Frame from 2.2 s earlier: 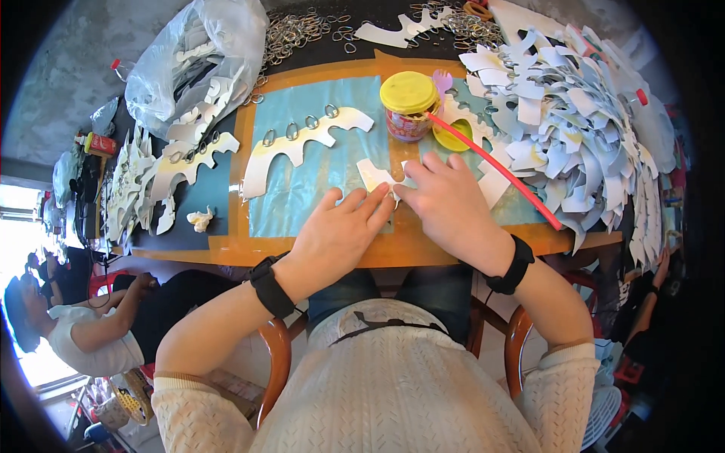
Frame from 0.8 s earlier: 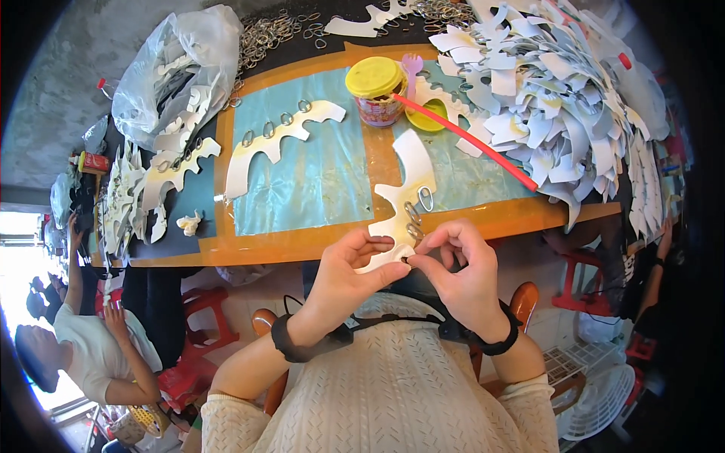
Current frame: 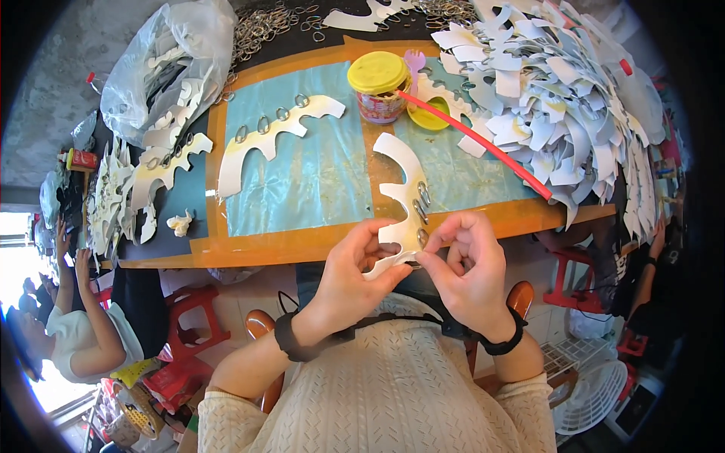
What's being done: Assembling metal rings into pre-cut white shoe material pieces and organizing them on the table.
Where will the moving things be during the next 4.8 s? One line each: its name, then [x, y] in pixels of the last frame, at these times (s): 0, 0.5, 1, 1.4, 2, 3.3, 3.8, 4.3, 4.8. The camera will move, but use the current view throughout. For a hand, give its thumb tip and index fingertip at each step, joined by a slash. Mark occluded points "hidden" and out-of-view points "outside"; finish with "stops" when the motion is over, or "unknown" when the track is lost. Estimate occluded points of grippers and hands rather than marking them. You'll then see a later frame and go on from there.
white shoe material piece with metal rings: [408, 206] [403, 210] [403, 215] [408, 216] [402, 208] [407, 215] [390, 199] [372, 218] [401, 226]
left hand: [410, 272]/[394, 225] [411, 262]/[398, 228] [405, 251]/[397, 215] [409, 254]/[404, 219] [413, 246]/[395, 211] [413, 247]/[399, 210] [410, 230]/[392, 202] [391, 265]/[386, 222] [416, 243]/[410, 231]
right hand: [425, 258]/[443, 231] [423, 255]/[434, 224] [415, 268]/[428, 264] [423, 267]/[434, 268] [423, 264]/[438, 268] [429, 260]/[439, 266] [426, 255]/[427, 253] [437, 235]/[431, 226] [450, 227]/[429, 214]

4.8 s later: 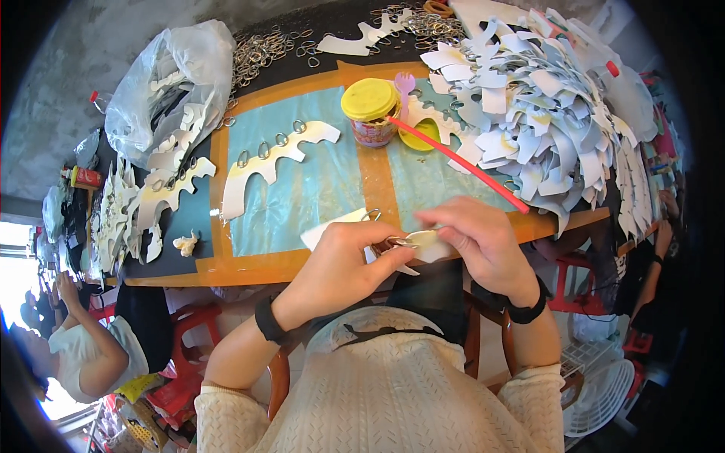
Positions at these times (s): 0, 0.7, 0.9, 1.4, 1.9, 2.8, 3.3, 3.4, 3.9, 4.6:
white shoe material piece with metal rings: [397, 242] [400, 244] [404, 242] [406, 235] [410, 238] [413, 231] [417, 232] stops
left hand: [411, 258]/[406, 246] [407, 243]/[406, 236] [409, 239]/[409, 228] [416, 240]/[417, 222] [416, 243]/[414, 237] [402, 221]/[398, 200] [400, 232]/[403, 204] [402, 233]/[404, 204] [409, 242]/[409, 193] [419, 250]/[412, 185]
right hand: [443, 242]/[422, 230] [422, 240]/[418, 226] [422, 239]/[428, 216] [429, 225]/[448, 206] [432, 229]/[455, 190] [412, 243]/[435, 192] [437, 234]/[453, 220] [433, 236]/[448, 223] [431, 240]/[442, 214] [433, 246]/[456, 193]

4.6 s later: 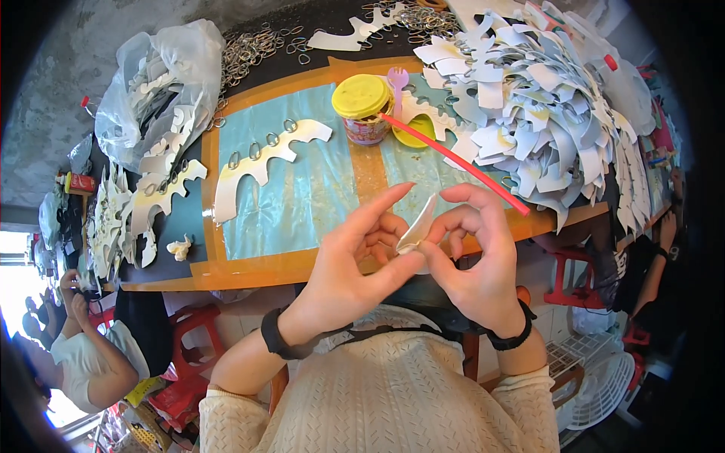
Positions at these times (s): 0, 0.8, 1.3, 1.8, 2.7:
white shoe material piece with metal rings: [413, 238] [409, 237] [413, 242] [423, 253] [438, 280]
left hand: [413, 253]/[404, 185] [407, 245]/[405, 201] [398, 251]/[394, 229] [407, 271]/[396, 271] [436, 271]/[429, 274]
right hand: [428, 249]/[451, 193] [421, 249]/[430, 201] [420, 252]/[426, 196] [419, 263]/[413, 196] [434, 262]/[428, 187]

